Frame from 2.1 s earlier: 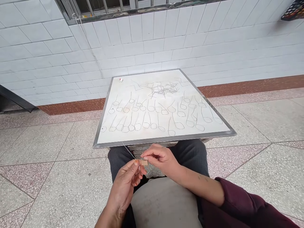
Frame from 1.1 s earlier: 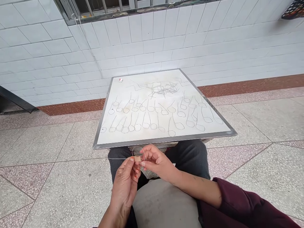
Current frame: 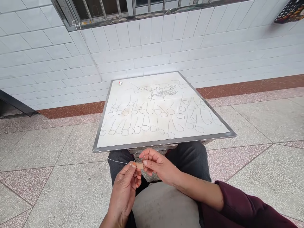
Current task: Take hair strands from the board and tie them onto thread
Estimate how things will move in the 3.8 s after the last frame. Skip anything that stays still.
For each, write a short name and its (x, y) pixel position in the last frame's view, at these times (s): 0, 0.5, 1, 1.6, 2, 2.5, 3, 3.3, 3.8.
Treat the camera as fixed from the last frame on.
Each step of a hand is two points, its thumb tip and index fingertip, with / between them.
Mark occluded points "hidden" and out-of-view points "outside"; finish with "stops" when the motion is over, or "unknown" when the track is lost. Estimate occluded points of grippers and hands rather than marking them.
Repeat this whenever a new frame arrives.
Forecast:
small tan threading tool: (140, 166) (140, 163) (140, 165) (142, 163) (141, 163) (141, 164) (137, 163) (136, 163) (134, 163)
thin looped strand: (126, 163) (129, 160) (131, 157) (138, 156) (139, 156) (140, 157) (133, 157) stops
left hand: (136, 163)/(138, 167) (140, 166)/(141, 164) (139, 164)/(141, 166) (141, 164)/(143, 164) (141, 164)/(144, 163) (142, 164)/(144, 166) (135, 163)/(138, 168) (133, 163)/(136, 168) (133, 161)/(136, 167)
right hand: (143, 162)/(141, 159) (142, 161)/(142, 155) (144, 160)/(140, 156) (144, 158)/(144, 161) (143, 158)/(145, 161) (143, 160)/(143, 163) (143, 164)/(141, 163) (144, 164)/(138, 164) (143, 163)/(138, 166)

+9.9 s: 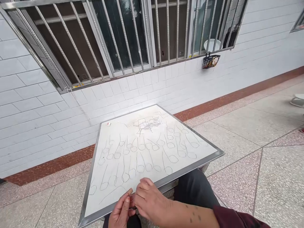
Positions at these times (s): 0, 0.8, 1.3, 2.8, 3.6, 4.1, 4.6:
small tan threading tool: hidden (126, 216) (116, 219) (137, 220) (138, 227) (138, 225) (132, 219)
thin looped strand: (119, 189) (114, 211) (130, 222) outside outside outside (129, 225)
left hand: (130, 200)/(132, 196) (126, 222)/(127, 216) (116, 223)/(117, 220) outside/(141, 216) (139, 227)/outside (134, 224)/outside (129, 221)/(136, 226)
right hand: (137, 204)/(136, 205) (141, 211)/(137, 214) (143, 206)/(138, 214) outside (143, 224)/outside (143, 227)/(142, 220) (145, 226)/(143, 227)

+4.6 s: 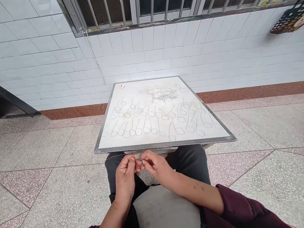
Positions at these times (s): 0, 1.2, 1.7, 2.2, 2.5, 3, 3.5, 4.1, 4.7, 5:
small tan threading tool: (136, 156) (153, 172) (157, 178) (139, 158) (139, 160) (139, 166) (141, 172) (143, 168) (139, 167) (137, 168)
thin looped strand: (133, 159) (147, 162) (151, 162) (128, 153) (129, 157) (131, 160) (132, 161) (135, 160) (128, 158) (127, 159)
left hand: (134, 157)/(138, 161) (151, 168)/(153, 177) (154, 172)/(159, 181) (137, 159)/(141, 159) (136, 161)/(142, 161) (138, 163)/(140, 166) (141, 167)/(142, 170) (143, 164)/(145, 169) (137, 163)/(140, 168) (136, 163)/(140, 169)
right hand: (145, 163)/(143, 164) (144, 155)/(146, 153) (156, 133)/(157, 133) (143, 163)/(145, 165) (144, 160)/(143, 163) (145, 163)/(138, 166) (145, 164)/(139, 170) (146, 159)/(146, 162) (144, 160)/(144, 163) (142, 162)/(141, 161)

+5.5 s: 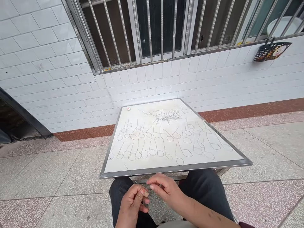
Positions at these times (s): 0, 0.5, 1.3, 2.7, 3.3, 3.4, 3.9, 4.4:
small tan threading tool: (145, 193) (146, 184) (147, 180) (152, 196) (150, 197) (149, 199) (143, 199) (141, 193)
thin looped strand: (139, 184) (149, 182) (144, 177) (143, 184) (145, 178) (145, 178) (139, 185) (137, 182)
left hand: (145, 188)/(149, 196) (144, 183)/(149, 178) (148, 186)/(149, 180) (151, 195)/(153, 201) (148, 194)/(149, 202) (148, 195)/(149, 202) (142, 194)/(145, 202) (140, 189)/(142, 197)
right hand: (151, 185)/(147, 188) (153, 183)/(150, 186) (154, 180)/(151, 182) (148, 189)/(146, 189) (143, 186)/(146, 187) (142, 185)/(145, 186) (139, 171)/(141, 172) (145, 161)/(146, 163)

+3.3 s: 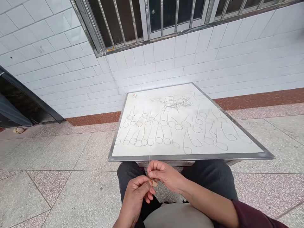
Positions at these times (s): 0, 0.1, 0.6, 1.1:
small tan threading tool: (154, 184) (154, 185) (148, 184) (146, 179)
thin looped strand: (150, 166) (150, 165) (143, 171) (142, 169)
left hand: (153, 181)/(154, 187) (153, 181)/(154, 188) (146, 181)/(149, 187) (145, 175)/(147, 182)
right hand: (148, 174)/(151, 174) (147, 173)/(150, 173) (144, 159)/(146, 160) (150, 149)/(151, 150)

